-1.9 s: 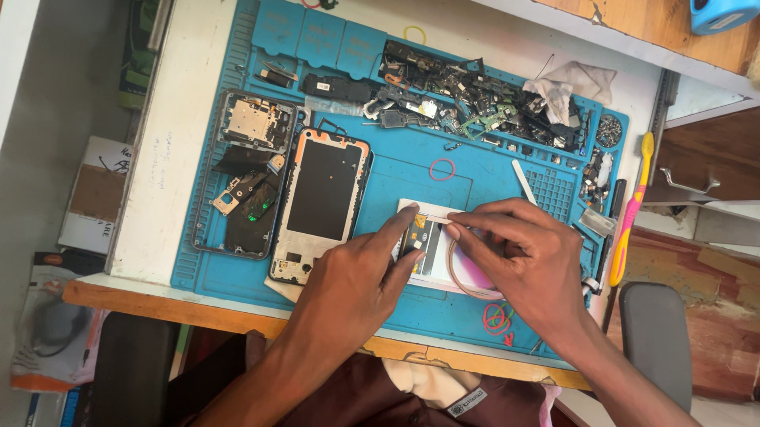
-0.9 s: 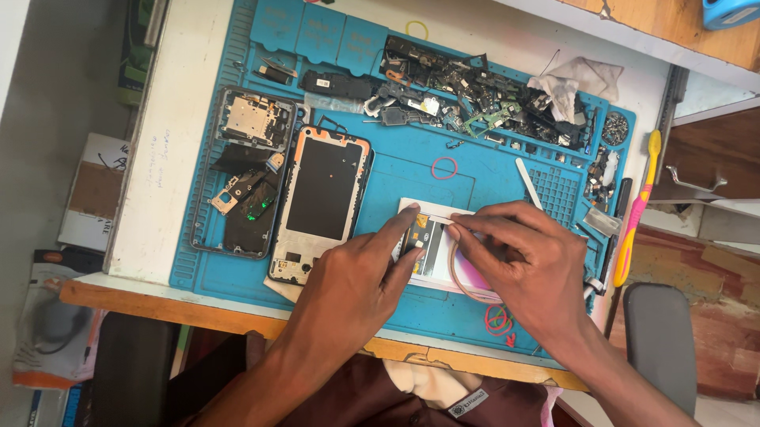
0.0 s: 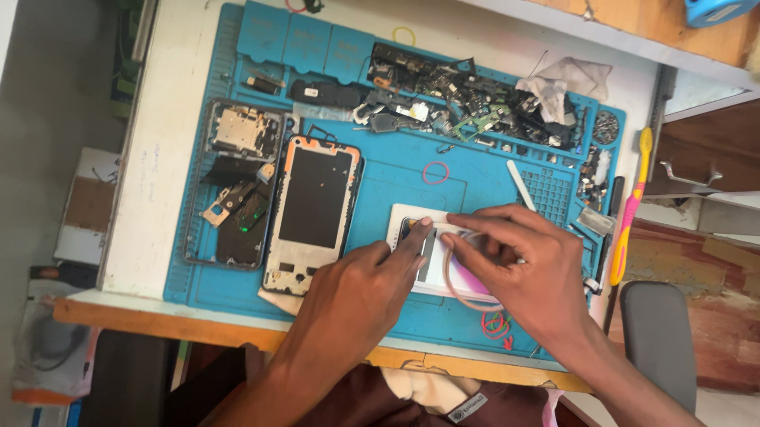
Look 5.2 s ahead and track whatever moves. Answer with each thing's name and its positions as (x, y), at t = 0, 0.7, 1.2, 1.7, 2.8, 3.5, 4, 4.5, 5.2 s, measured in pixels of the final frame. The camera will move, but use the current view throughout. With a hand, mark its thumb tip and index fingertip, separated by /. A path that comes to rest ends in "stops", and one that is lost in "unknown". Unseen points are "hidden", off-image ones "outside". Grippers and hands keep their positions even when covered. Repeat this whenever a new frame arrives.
thin roll of adhesive tape: (477, 275) (497, 268) (499, 267) (499, 269) (505, 269) (524, 267) (525, 269) (532, 271) (544, 274)
left hand: (417, 270)/(424, 226) (416, 268)/(422, 226) (417, 267)/(423, 224) (418, 268)/(422, 222) (442, 277)/(436, 224) (439, 275)/(429, 225) (441, 279)/(427, 225) (454, 302)/(445, 228) (456, 301)/(443, 228)
right hand: (455, 243)/(458, 211) (486, 262)/(455, 241) (485, 262)/(455, 242) (487, 263)/(455, 244) (475, 264)/(464, 245) (489, 262)/(476, 242) (498, 268)/(475, 245) (506, 265)/(487, 244) (534, 269)/(494, 246)

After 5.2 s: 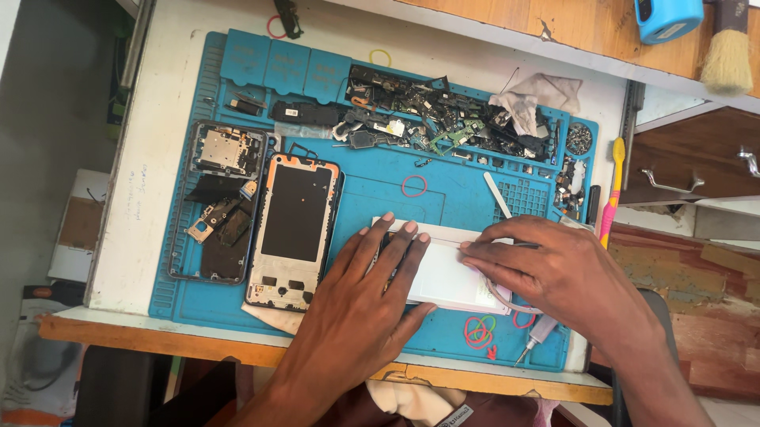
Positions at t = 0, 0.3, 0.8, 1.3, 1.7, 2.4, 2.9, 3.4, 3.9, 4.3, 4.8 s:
thin roll of adhesive tape: (518, 279) (517, 277) (518, 281) (525, 281) (525, 283) (522, 291) (546, 283) (551, 277) stops
left hand: (432, 307)/(417, 237) (430, 307)/(415, 237) (431, 307)/(428, 236) (430, 305)/(426, 234) (429, 305)/(425, 234) (448, 315)/(434, 244) (472, 311)/(458, 245) (470, 308)/(455, 242) (469, 308)/(454, 244) (469, 307)/(453, 244) (472, 307)/(469, 240)
right hand: (510, 275)/(469, 253) (502, 274)/(466, 253) (503, 274)/(468, 253) (503, 275)/(473, 252) (489, 274)/(471, 256) (481, 270)/(473, 255) (502, 266)/(490, 249) (509, 270)/(493, 252) (507, 272)/(493, 255) (507, 269)/(492, 254) (506, 276)/(490, 262)

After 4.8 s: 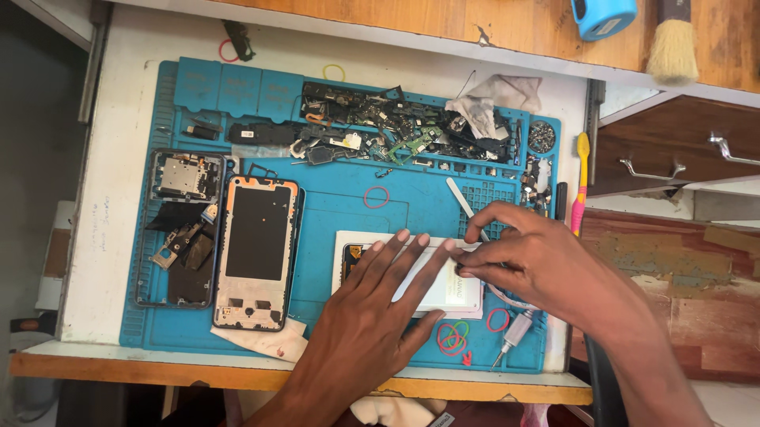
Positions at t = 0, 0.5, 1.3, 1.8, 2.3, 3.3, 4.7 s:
thin roll of adhesive tape: (518, 276) (537, 280) (539, 281) (541, 280) (541, 276) (546, 280) (551, 280)
left hand: (441, 315)/(434, 247) (442, 315)/(434, 250) (440, 314)/(430, 248) (439, 317)/(428, 249) (469, 344)/(455, 314) (473, 256)/(457, 306) (476, 257)/(463, 301)
right hand: (476, 280)/(461, 266) (482, 290)/(473, 255) (486, 297)/(474, 254) (485, 294)/(476, 259) (496, 256)/(497, 242) (498, 256)/(505, 243) (513, 281)/(508, 266)

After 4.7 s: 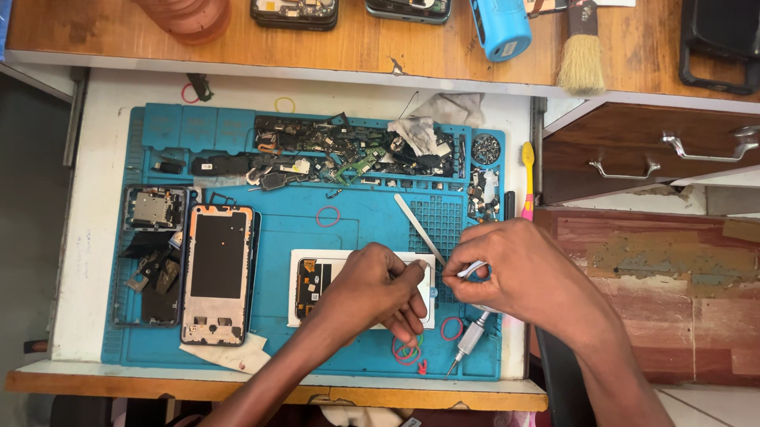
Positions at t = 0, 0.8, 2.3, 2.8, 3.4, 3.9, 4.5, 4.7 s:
white phone display panel: (363, 291) (372, 292) (341, 311) (339, 309) stops
thin roll of adhesive tape: (492, 287) (489, 257) (430, 282) (405, 288) (399, 280) stops
left hand: (425, 267)/(417, 310) (404, 317)/(399, 261) (360, 299)/(338, 233) (356, 298)/(338, 234) (356, 297)/(334, 235) (355, 298)/(335, 238) (354, 297)/(331, 234) (354, 298)/(335, 244)
right hand: (454, 289)/(453, 274) (451, 256)/(454, 239) (390, 264)/(397, 253) (368, 265)/(373, 256) (367, 255)/(372, 241) stops

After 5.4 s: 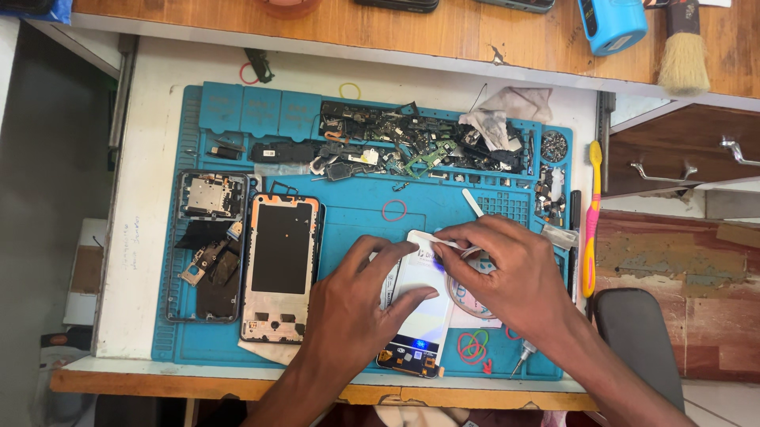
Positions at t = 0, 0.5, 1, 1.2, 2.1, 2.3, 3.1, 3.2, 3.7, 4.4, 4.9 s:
thin roll of adhesive tape: (479, 282) (478, 282) (479, 283) (478, 282) (480, 283) (480, 283) (480, 283) (480, 283) (486, 283) (494, 275) (494, 278)
left hand: (433, 295)/(410, 249) (432, 295)/(411, 247) (432, 296)/(410, 247) (432, 297)/(410, 248) (431, 296)/(409, 247) (431, 296)/(409, 247) (434, 297)/(411, 232) (434, 297)/(413, 232) stops
right hand: (444, 254)/(442, 236) (445, 253)/(442, 235) (445, 253)/(443, 236) (446, 253)/(443, 235) (445, 254)/(442, 236) (445, 255)/(442, 237) (444, 257)/(443, 239) (444, 256)/(442, 238) (444, 265)/(444, 240) (466, 274)/(450, 253) (467, 275)/(448, 257)

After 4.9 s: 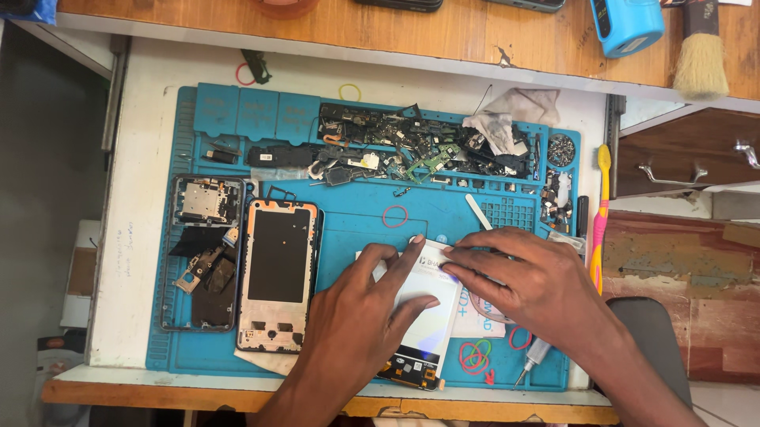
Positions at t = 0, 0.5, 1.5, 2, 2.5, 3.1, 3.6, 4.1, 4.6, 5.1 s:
thin roll of adhesive tape: (499, 287) (499, 287) (505, 289) (515, 284) (520, 283) (526, 287) (524, 286) (524, 287) (527, 290) (547, 265)
left hand: (434, 307)/(417, 243) (434, 305)/(417, 241) (435, 309)/(424, 247) (435, 309)/(423, 248) (435, 310)/(422, 248) (446, 269)/(444, 233) (458, 258)/(456, 252) (458, 256)/(452, 249) (453, 256)/(454, 247) (460, 260)/(456, 230)
right hand: (470, 284)/(451, 265) (471, 282)/(452, 265) (468, 281)/(457, 262) (480, 280)/(466, 262) (480, 279)/(465, 261) (486, 268)/(489, 250) (486, 267)/(493, 252) (484, 270)/(491, 255) (487, 285)/(493, 271) (517, 238)/(520, 215)

